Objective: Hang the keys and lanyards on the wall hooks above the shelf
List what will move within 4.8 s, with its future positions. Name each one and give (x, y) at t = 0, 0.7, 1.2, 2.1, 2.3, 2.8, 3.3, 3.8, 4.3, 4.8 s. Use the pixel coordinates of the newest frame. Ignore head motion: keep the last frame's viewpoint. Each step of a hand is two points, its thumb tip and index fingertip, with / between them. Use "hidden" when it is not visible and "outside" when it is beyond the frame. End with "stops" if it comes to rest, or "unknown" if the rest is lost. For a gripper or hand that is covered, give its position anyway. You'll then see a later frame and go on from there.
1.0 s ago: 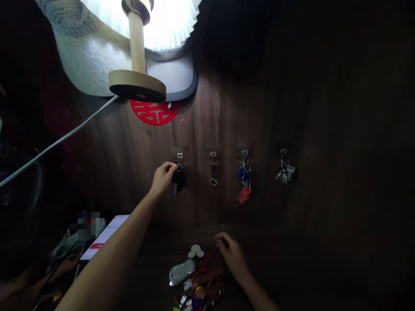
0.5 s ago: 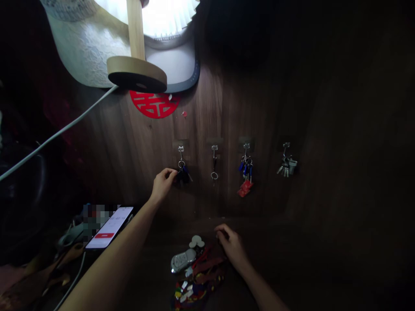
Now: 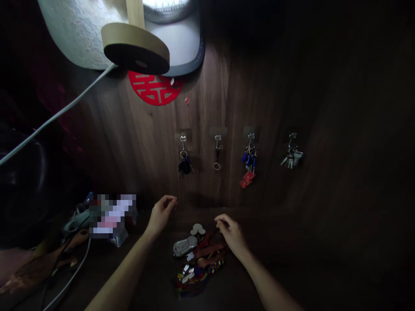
keyring with silver fob and white charm: (187, 244) (193, 239) (191, 232) (191, 241) (192, 241) (194, 245) (196, 248) (187, 246) (181, 220) (183, 171)
left hand: (177, 199)/(177, 201) (195, 249)/(198, 236) (184, 226)/(188, 224) (190, 226)/(197, 227) (191, 226)/(198, 227) (196, 231)/(202, 229) (199, 233)/(200, 239) (191, 227)/(192, 230) (177, 205)/(178, 207) (180, 154)/(180, 157)
right hand: (218, 221)/(215, 222) (215, 224)/(210, 227) (206, 238)/(205, 246) (204, 237)/(200, 236) (205, 236)/(202, 237) (209, 225)/(209, 230) (204, 229)/(204, 235) (211, 219)/(208, 228) (213, 219)/(212, 230) (216, 220)/(214, 231)

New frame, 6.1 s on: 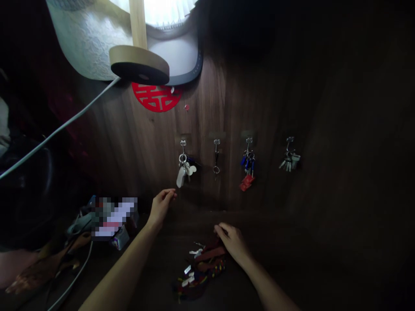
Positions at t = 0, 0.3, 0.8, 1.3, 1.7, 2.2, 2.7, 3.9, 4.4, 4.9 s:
key on thick red cord loop: hidden hidden (207, 248) (201, 246) (194, 235) (184, 235) (183, 235) (203, 235) (212, 230) (227, 202)
left hand: (176, 190)/(176, 191) (176, 209)/(176, 209) (200, 249)/(205, 249) (200, 258)/(203, 244) (188, 240)/(192, 236) (181, 237)/(187, 235) (182, 239)/(185, 238) (195, 236)/(199, 238) (192, 231)/(196, 233) (191, 229)/(194, 233)
right hand: (215, 225)/(214, 236) (215, 226)/(214, 236) (216, 226)/(214, 235) (223, 238)/(212, 236) (221, 235)/(212, 234) (211, 241)/(205, 242) (214, 235)/(213, 242) (208, 231)/(209, 238) (215, 227)/(208, 220) (225, 198)/(226, 186)

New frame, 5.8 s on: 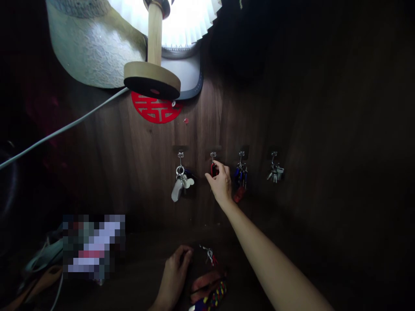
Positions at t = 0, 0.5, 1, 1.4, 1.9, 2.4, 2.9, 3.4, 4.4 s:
multicolored braided lanyard with small keys: (211, 298) (211, 298) (211, 298) (209, 297) (207, 294) (203, 294) (205, 295) (202, 292) (200, 277)
brown leather strap keychain: (209, 279) (209, 279) (209, 279) (209, 279) (209, 279) (209, 279) (209, 279) (199, 275) (219, 254)
left hand: (190, 250)/(193, 255) (190, 252)/(193, 256) (191, 256)/(196, 257) (192, 257)/(196, 257) (192, 256)/(197, 252) (199, 257)/(202, 252) (192, 246)/(195, 254) (183, 240)/(186, 246) (178, 239)/(179, 238)
right hand: (208, 174)/(213, 162) (219, 197)/(219, 184) (220, 236)/(213, 232) (212, 253)/(213, 254) (207, 246)/(208, 253) (204, 242)/(205, 249) (203, 245)/(200, 244) (199, 266)/(194, 249) (227, 236)/(219, 228)

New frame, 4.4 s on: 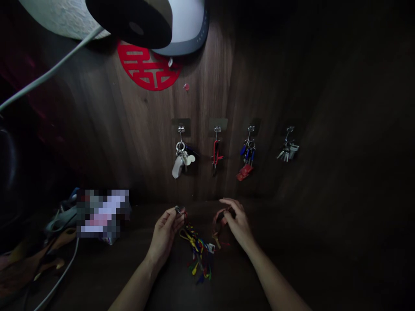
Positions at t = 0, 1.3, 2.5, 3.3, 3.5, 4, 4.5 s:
multicolored braided lanyard with small keys: (196, 246) (201, 246) (202, 249) (203, 234) (206, 223) (209, 212) (216, 194)
left hand: (177, 212)/(180, 211) (194, 224)/(192, 225) (194, 222)/(195, 217) (181, 214)/(180, 208) (177, 212)/(175, 205) (190, 225)/(192, 220) (192, 226)/(195, 223)
right hand: (227, 211)/(220, 204) (208, 211)/(206, 216) (199, 225)/(193, 223) (197, 229)/(193, 221) (203, 221)/(201, 212) (215, 209)/(211, 209) (220, 185)/(219, 191)

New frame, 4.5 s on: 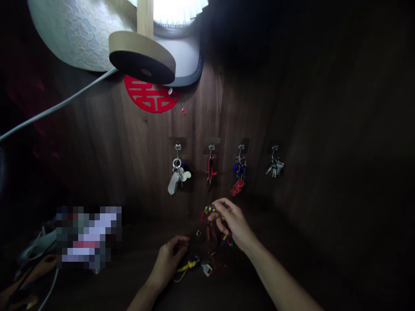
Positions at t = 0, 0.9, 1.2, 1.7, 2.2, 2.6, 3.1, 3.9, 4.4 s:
multicolored braided lanyard with small keys: (211, 211) (224, 154) (220, 169) (215, 181) stops
silver key on thin red string: (207, 270) (207, 270) (207, 270) (207, 270) (207, 270) (207, 270) (207, 267) (205, 254) (204, 247)
key on yellow knotted cord: (188, 267) (188, 267) (188, 267) (188, 267) (188, 267) (193, 263) (182, 247) hidden hidden
left hand: (187, 247)/(190, 242) (188, 246)/(190, 244) (188, 247)/(190, 244) (188, 246)/(190, 244) (188, 247)/(190, 245) (195, 267)/(197, 254) (181, 246)/(183, 243) (197, 260)/(203, 252) (198, 259)/(204, 256)
right hand: (215, 202)/(214, 207) (225, 150)/(227, 153) (222, 165)/(224, 169) (219, 191)/(220, 188) (221, 219)/(221, 213) (212, 233)/(211, 232) (212, 265)/(211, 263) (204, 253)/(205, 256) (203, 234)/(204, 238)

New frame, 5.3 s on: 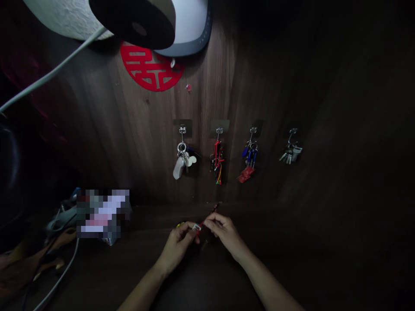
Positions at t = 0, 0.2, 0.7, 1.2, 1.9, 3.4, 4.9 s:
silver key on thin red string: (198, 228) (201, 225) (202, 223) (205, 225) (217, 178) (216, 164) (216, 164)
left hand: (199, 228)/(201, 236) (199, 228)/(203, 232) (201, 234)/(202, 221) (196, 229)/(203, 225) (196, 232)/(201, 230) (180, 223)/(183, 216) (184, 231)/(183, 230)
right hand: (205, 220)/(206, 228) (211, 213)/(211, 220) (214, 212)/(213, 216) (214, 213)/(213, 215) (219, 172)/(216, 174) (224, 187)/(221, 183) (208, 224)/(201, 224)

